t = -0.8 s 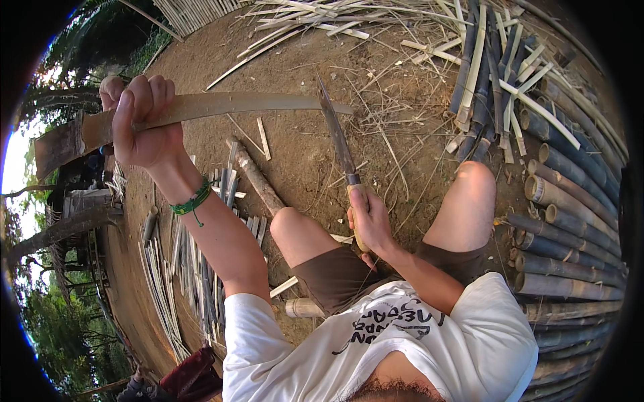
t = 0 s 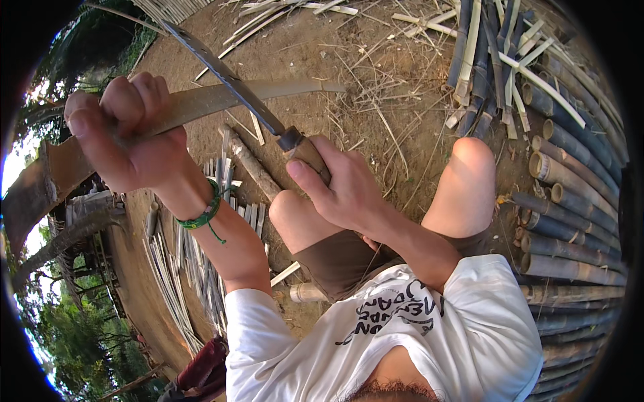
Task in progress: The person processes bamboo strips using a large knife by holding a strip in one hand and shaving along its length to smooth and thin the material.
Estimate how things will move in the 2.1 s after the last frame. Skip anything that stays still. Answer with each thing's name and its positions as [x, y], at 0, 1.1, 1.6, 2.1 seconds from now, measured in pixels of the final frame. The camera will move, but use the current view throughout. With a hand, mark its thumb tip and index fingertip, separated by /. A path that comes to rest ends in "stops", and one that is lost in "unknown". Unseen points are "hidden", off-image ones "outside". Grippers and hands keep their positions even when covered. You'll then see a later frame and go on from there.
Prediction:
long flat bamboo strip: [191, 104] [217, 90] [214, 103] [207, 103]
large knife with wooden handle: [260, 111] [348, 114] [331, 98] [334, 99]
left hand: [70, 133]/[100, 120] [67, 133]/[92, 130] [64, 156]/[91, 151] [69, 156]/[90, 160]
right hand: [289, 170]/[306, 159] [345, 133]/[350, 140] [345, 116]/[353, 128] [350, 122]/[355, 130]

